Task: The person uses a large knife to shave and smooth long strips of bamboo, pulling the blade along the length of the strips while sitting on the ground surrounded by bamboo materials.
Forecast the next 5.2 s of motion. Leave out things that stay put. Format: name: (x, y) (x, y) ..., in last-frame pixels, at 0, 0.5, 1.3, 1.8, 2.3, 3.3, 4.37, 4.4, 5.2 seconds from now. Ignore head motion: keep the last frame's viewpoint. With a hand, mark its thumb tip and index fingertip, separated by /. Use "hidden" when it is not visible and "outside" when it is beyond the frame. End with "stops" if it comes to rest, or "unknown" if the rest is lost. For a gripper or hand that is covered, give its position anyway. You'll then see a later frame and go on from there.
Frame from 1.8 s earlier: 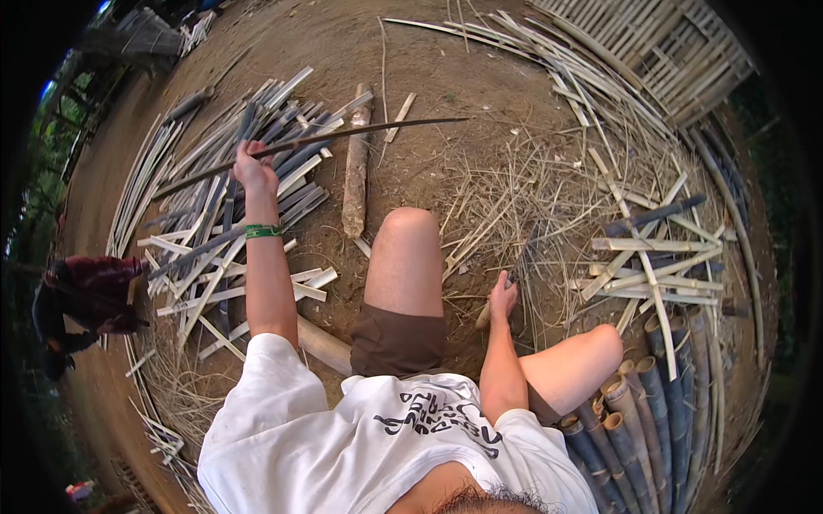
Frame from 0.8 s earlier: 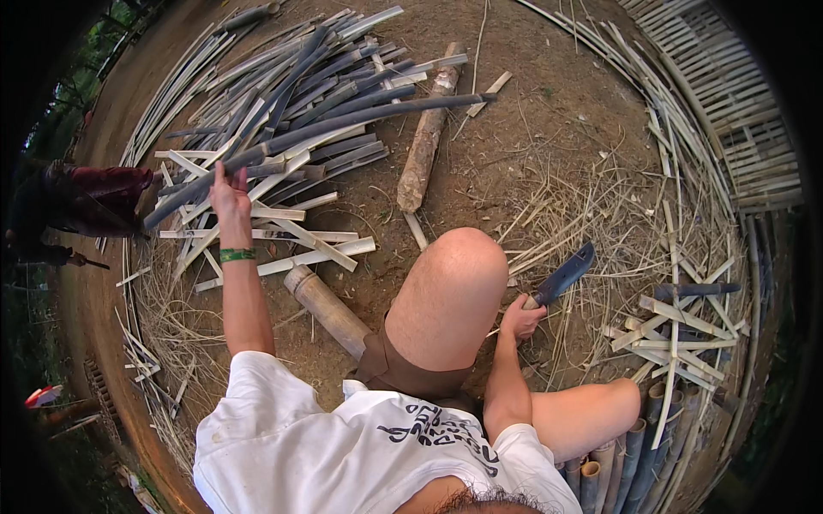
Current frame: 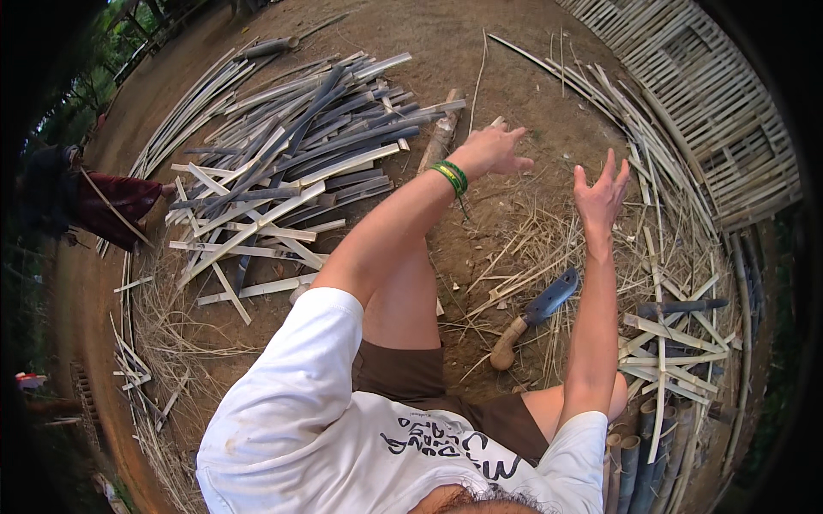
large knife with wooden handle: (535, 314) (535, 314) (527, 313) (543, 316) (600, 319) (624, 402) hidden hidden (638, 409)
left hand: (534, 165)/(520, 127) (506, 198)/(493, 187) (517, 215)/(510, 202) (517, 221)/(514, 204) (523, 221)/(519, 206) (570, 227)/(577, 216) (614, 324)/(635, 304) (613, 325)/(633, 305) (621, 345)/(618, 346)
right hand: (581, 167)/(614, 152) (531, 289)/(557, 281) (500, 326)/(521, 329) (513, 338)/(533, 338) (592, 342)/(596, 346) (625, 405)/(624, 406) (638, 411)/(638, 404) stops

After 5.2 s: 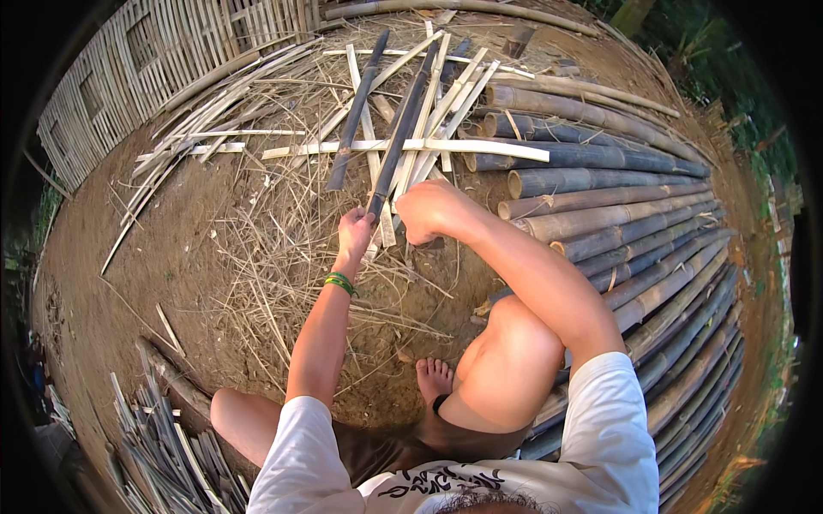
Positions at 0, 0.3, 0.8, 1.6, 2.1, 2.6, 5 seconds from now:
large knife with wooden handle: (422, 240) (425, 243) (414, 250) (418, 249) (422, 255) (374, 183) (27, 314)
long dark bamboo strip: (404, 128) (380, 131) (281, 171) (169, 261) (91, 338) hidden (118, 213)
left hand: (371, 215)/(373, 219) (322, 223)/(330, 224) (171, 257)/(179, 256) (65, 373)/(79, 364) unknown
right hand: (434, 230)/(426, 226) (426, 228)/(425, 225) (407, 239)/(405, 231) (422, 237)/(419, 216) (422, 251)/(432, 230) (400, 207)/(398, 177) (103, 426)/(133, 371)

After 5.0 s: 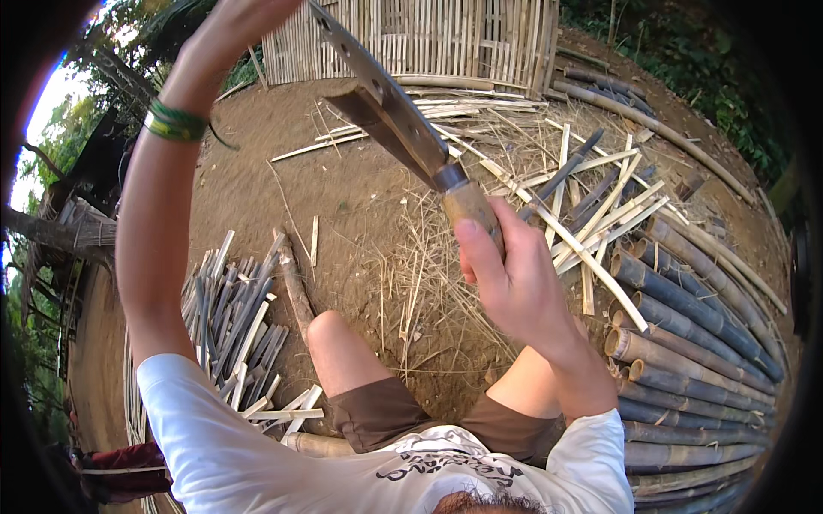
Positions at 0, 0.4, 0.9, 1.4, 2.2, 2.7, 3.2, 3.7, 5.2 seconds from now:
large knife with wooden handle: (418, 139) (435, 125) (435, 129) (468, 106) (453, 123) (457, 123) (442, 139) (420, 147) (409, 183)
long dark bamboo strip: (390, 137) (399, 130) (410, 117) (423, 117) (431, 120) (436, 134) (415, 121) (396, 122) (374, 148)
left hand: outside (316, 22)/(333, 45) (336, 15)/(349, 45) (359, 9)/(373, 33) (363, 14)/(384, 40) (373, 22)/(389, 40) (334, 29)/(360, 47) (309, 39)/(346, 52) (227, 85)/(266, 113)
right hand: (454, 226)/(458, 225) (468, 186)/(448, 209) (463, 196)/(454, 198) (510, 165)/(466, 174) (472, 192)/(464, 187) (478, 189)/(471, 200) (462, 198)/(453, 210) (439, 218)/(441, 224) (409, 237)/(416, 249)

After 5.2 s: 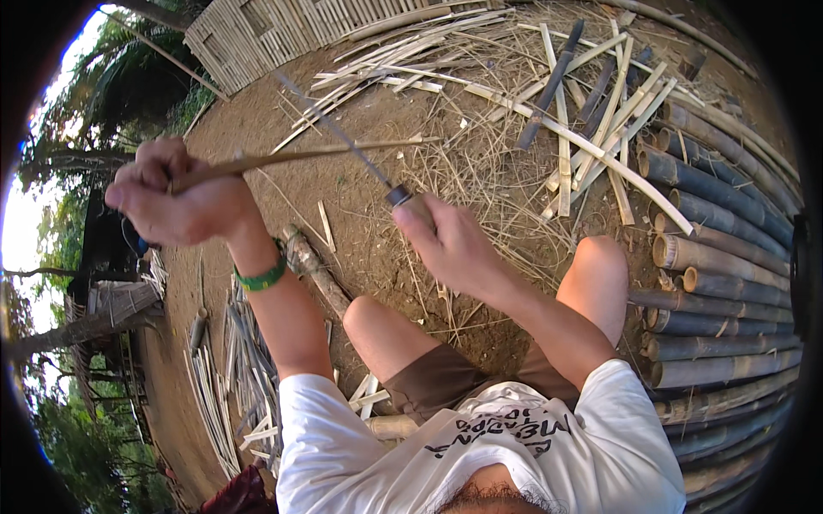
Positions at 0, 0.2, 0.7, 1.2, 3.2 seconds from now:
large knife with wooden handle: (366, 161) (296, 195) (388, 173) (331, 193) (384, 194)
long dark bamboo strip: (289, 155) (298, 161) (300, 160) (256, 174) hidden
left hand: (101, 208)/(158, 192) (95, 221)/(146, 209) (99, 209)/(150, 204) (45, 223)/(63, 178) unknown
right hand: (387, 224)/(405, 229) (358, 248)/(385, 238) (416, 206)/(432, 215) (375, 231)/(395, 232) (411, 215)/(427, 225)

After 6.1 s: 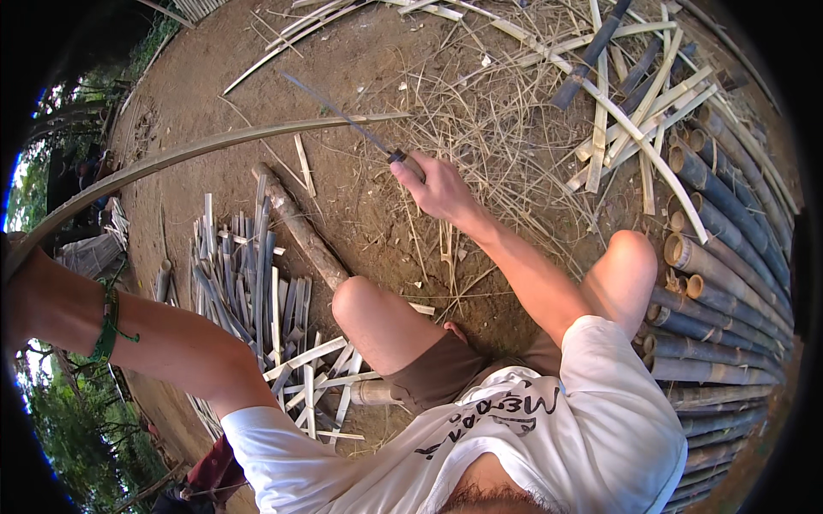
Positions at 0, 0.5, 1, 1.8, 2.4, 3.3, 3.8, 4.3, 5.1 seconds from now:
large knife with wooden handle: (375, 141) (410, 146) (460, 138) (347, 156) (374, 161) (252, 434) (488, 463) (501, 205) (407, 150)
long dark bamboo strip: hidden hidden (205, 112) (172, 119) (140, 134) (33, 339) hidden (312, 254) (262, 164)
right hand: (399, 171)/(416, 186) (425, 164)/(438, 179) (463, 142)/(475, 165) (353, 205)/(363, 226) (384, 232)/(386, 248) outside/(390, 424) outside/(457, 418) (487, 318)/(489, 318) (427, 214)/(440, 227)

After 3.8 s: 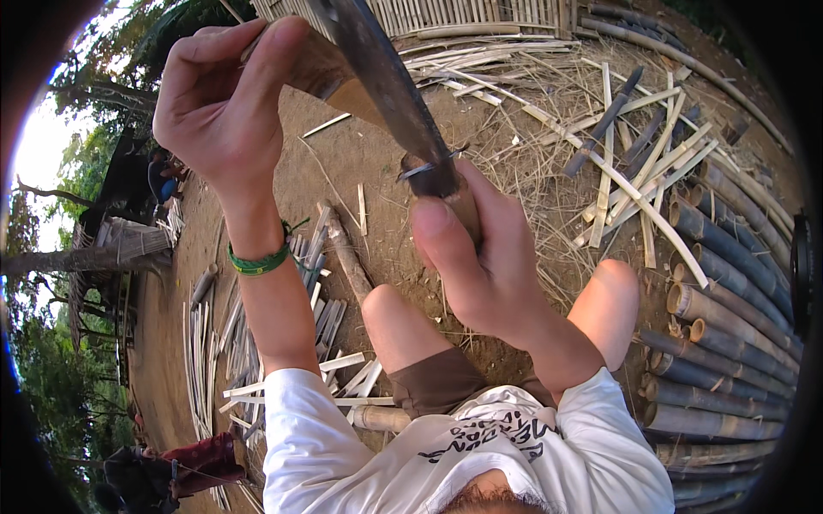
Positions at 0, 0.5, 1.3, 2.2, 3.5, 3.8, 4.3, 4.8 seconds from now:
large knife with wooden handle: (411, 128) (457, 161) (433, 172) (476, 201) (478, 204) (462, 210) (485, 230) (386, 217)
long dark bamboo strip: (360, 100) (393, 115) (365, 138) (355, 145) (311, 158) (292, 154) (317, 172) (315, 187)
left hand: (284, 34)/(251, 30) (263, 47)/(234, 51) (156, 119)/(173, 100) (118, 180)/(135, 149) (111, 182)/(136, 151) (133, 177)/(150, 154) (138, 209)/(173, 192) (114, 238)/(154, 204)
right hand: (418, 202)/(422, 212) (450, 211)/(461, 240) (440, 209)/(450, 230) (471, 213)/(479, 231) (475, 207)/(486, 229) (470, 211)/(487, 223) (482, 234)/(488, 256) (409, 249)/(425, 256)

